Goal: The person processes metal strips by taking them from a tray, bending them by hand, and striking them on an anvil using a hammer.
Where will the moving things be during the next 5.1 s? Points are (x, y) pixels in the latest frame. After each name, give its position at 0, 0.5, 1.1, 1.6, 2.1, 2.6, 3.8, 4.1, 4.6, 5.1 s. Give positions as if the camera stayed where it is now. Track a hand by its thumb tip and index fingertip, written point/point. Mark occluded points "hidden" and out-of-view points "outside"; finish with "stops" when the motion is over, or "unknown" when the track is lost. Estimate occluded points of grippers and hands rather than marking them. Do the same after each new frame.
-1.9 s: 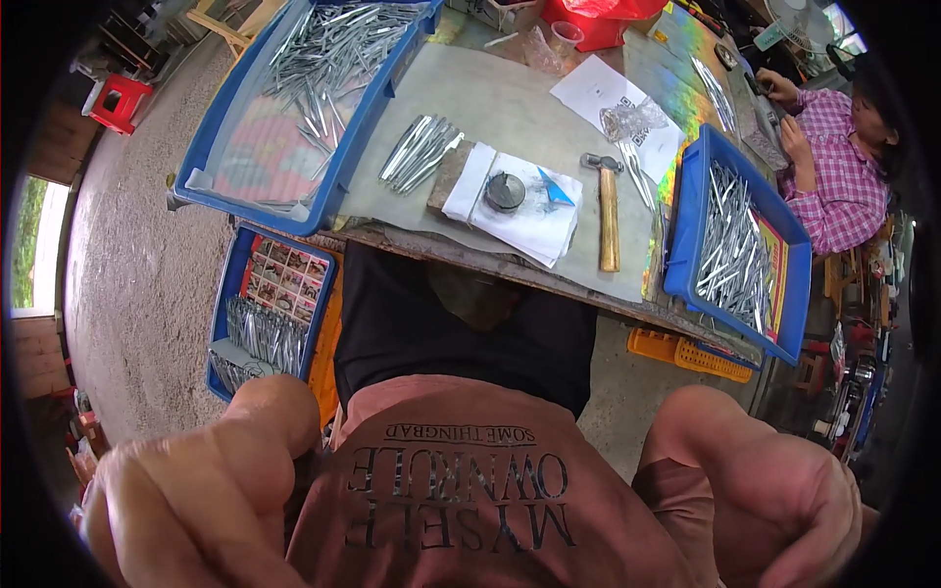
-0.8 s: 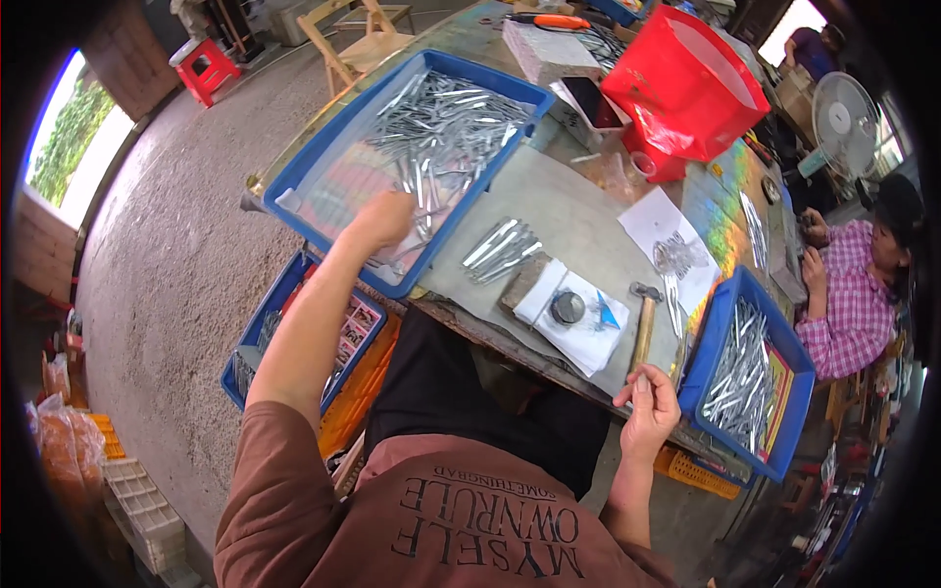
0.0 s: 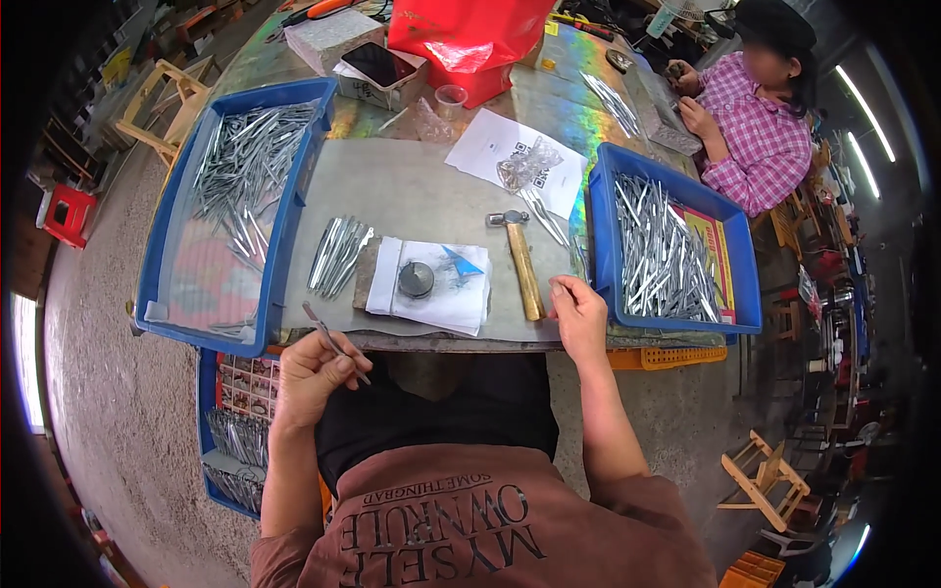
ball-peen hammer with wooden handle: (519, 259) (518, 247) (497, 226) (462, 223) (466, 235) stops
flat silver metal strip: (335, 344) (355, 362) (370, 371) (382, 377) (388, 379) (392, 381) (390, 366) (400, 346) (463, 322) (454, 320)
left hand: (351, 357)/(350, 349) (370, 376)/(370, 367) unknown
right hand: (556, 287)/(553, 278) (525, 281)/(534, 259) (507, 260)/(513, 248) (477, 231)/(482, 230) (534, 259)/(523, 239) (546, 279)/(539, 265) (537, 273)/(539, 271) (532, 288)/(537, 289) (489, 333)/(494, 341) (481, 338)/(484, 349)

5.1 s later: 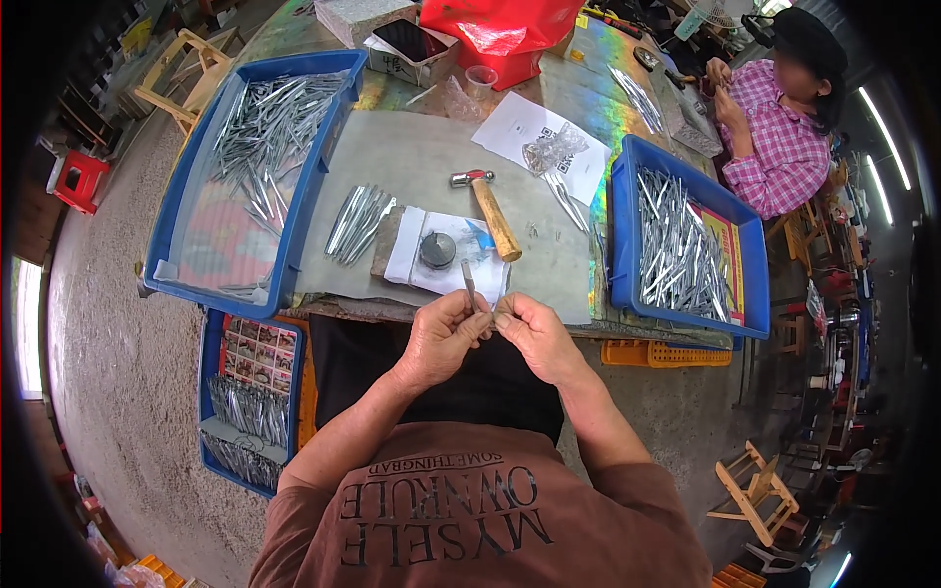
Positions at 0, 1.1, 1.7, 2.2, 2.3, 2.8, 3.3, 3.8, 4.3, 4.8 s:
ball-peen hammer with wooden handle: (491, 210) (491, 210) (491, 210) (491, 210) (491, 210) (491, 210) (491, 210) (487, 209) (519, 200) (551, 214)
flat silver metal strip: (472, 294) (440, 288) (441, 291) (428, 294) (422, 290) (418, 220) (424, 223) (452, 238) (457, 234) (460, 231)
left hand: (488, 316)/(489, 315) (453, 294)/(461, 290) (453, 296)/(461, 294) (444, 300)/(450, 295) (437, 297)/(443, 291) (435, 230)/(439, 231) (439, 231)/(442, 228) (450, 242)/(451, 239) stops
right hand: (497, 315)/(499, 326) (489, 323)/(490, 333) (485, 324)/(486, 334) (474, 317)/(477, 327) (470, 315)/(473, 324) (492, 319)/(486, 327) (506, 321)/(499, 331) (491, 223)/(506, 210) (533, 241)/(527, 215) (590, 291)/(588, 217)

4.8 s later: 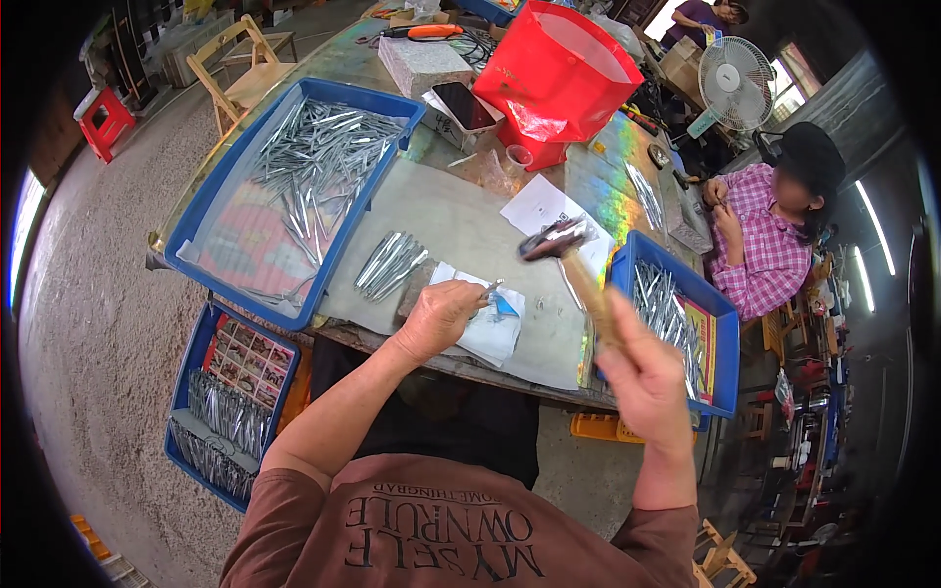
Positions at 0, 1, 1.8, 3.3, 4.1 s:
ball-peen hammer with wooden handle: (585, 291) (634, 285) (570, 302) (509, 288) (509, 288)
flat silver metal strip: (487, 291) (488, 293) (464, 263) hidden hidden
left hand: (480, 302)/(481, 296) (484, 302)/(484, 297) (476, 283)/(474, 283) (342, 236)/(336, 231) (304, 251)/(296, 252)
right hand: (599, 354)/(609, 297) (641, 341)/(656, 276) (574, 337)/(577, 300) (573, 313)/(554, 308) (563, 331)/(546, 327)

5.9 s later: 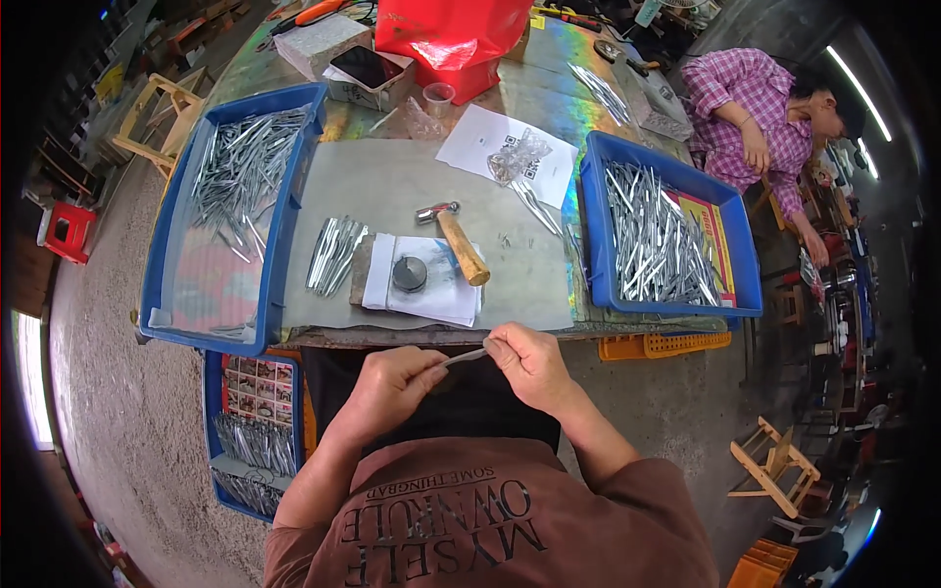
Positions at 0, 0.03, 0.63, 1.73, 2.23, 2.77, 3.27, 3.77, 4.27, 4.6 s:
flat silver metal strip: (462, 359) (463, 360) (432, 356) (413, 339) (418, 324) (413, 316) (410, 318) (411, 319) (408, 323) (366, 282)
left hand: (440, 369)/(442, 362) (444, 374)/(446, 366) (432, 375)/(434, 371) (429, 359)/(433, 358) (432, 331)/(438, 336) (424, 319)/(431, 321) (423, 322)/(431, 326) (427, 324)/(434, 324) (417, 321)/(421, 316) (390, 285)/(397, 285)
right hand: (490, 341)/(494, 340) (488, 341)/(492, 340) (543, 239)/(547, 241) (542, 253)/(542, 254) (515, 299)/(518, 286) (465, 348)/(469, 333) (463, 347)/(470, 332) (460, 335)/(469, 321) (451, 330)/(463, 314) (461, 329)/(460, 321)

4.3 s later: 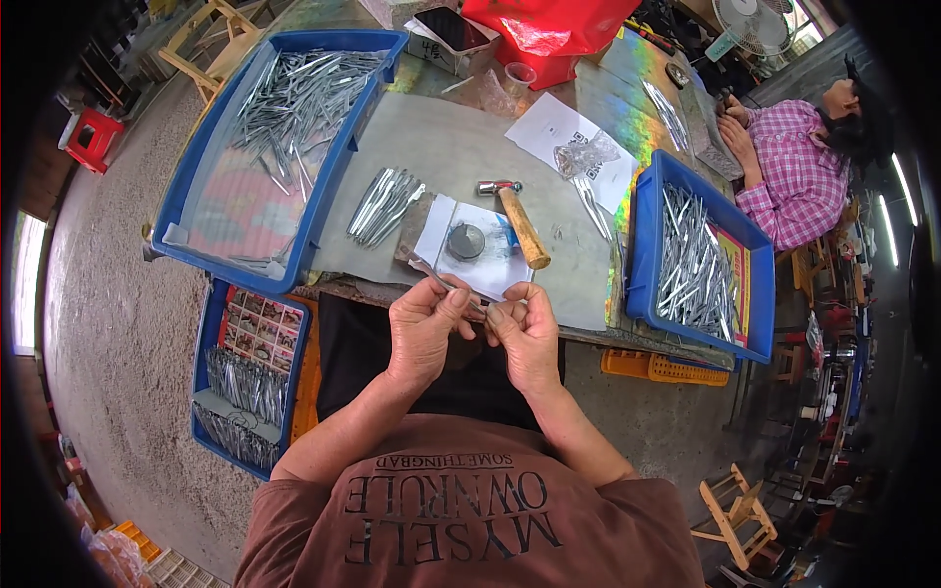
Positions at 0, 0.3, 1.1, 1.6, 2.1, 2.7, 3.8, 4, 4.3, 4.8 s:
ball-peen hammer with wooden handle: (518, 220) (518, 220) (518, 220) (518, 220) (553, 200) (577, 246) (599, 227) (747, 196) (592, 235) (556, 237)
flat silver metal strip: (453, 291) (419, 240) (453, 207) (481, 225) (488, 225) (493, 228) (493, 231) (497, 230) (495, 230) (490, 224)
left hand: (465, 292)/(469, 286) (444, 248)/(450, 250) (469, 221)/(472, 219) (478, 231)/(478, 227) (488, 237)/(487, 229) (493, 236)/(490, 229) (490, 237)/(487, 234) stops
right hand: (495, 307)/(509, 294) (506, 309)/(505, 301) (521, 320)/(512, 318) (563, 231)/(564, 224) (553, 233)/(547, 206) (599, 306)/(605, 243) (632, 305)/(635, 240) (713, 294)/(746, 209) (619, 301)/(621, 236) (564, 267)/(568, 227)

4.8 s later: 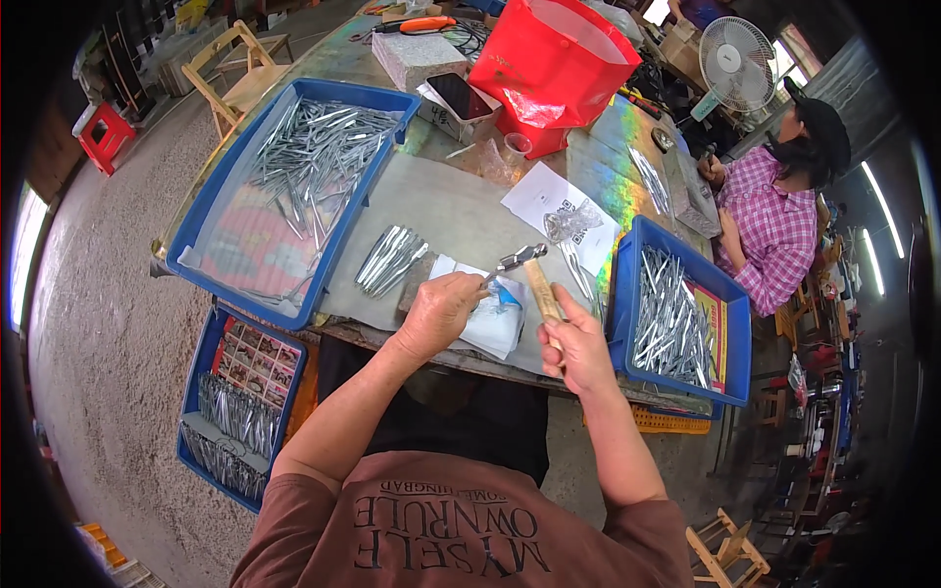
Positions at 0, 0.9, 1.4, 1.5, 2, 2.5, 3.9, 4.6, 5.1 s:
ball-peen hammer with wooden handle: (543, 295) (511, 284) stops
flat silver metal strip: (485, 282) (440, 243) (395, 229) (389, 232) (381, 250) hidden hidden hidden hidden
flat silver metal strip: hidden hidden hidden hidden hidden hidden (409, 308) (469, 385) (470, 383)
left hand: (484, 295)/(479, 290) (463, 260)/(467, 268) (414, 251)/(416, 255) (400, 257)/(397, 257) (385, 273)/(379, 270) (388, 279)/(385, 280) (402, 340)/(403, 337) (466, 408)/(465, 403) (468, 406)/(467, 403)
right hand: (549, 321)/(553, 286) (523, 292)/(521, 273) (556, 308)/(545, 294) (564, 317)/(551, 302) (566, 333)/(550, 320) (562, 334)/(546, 322) (541, 359)/(528, 355) (569, 314)/(564, 313) (565, 299)/(563, 299)

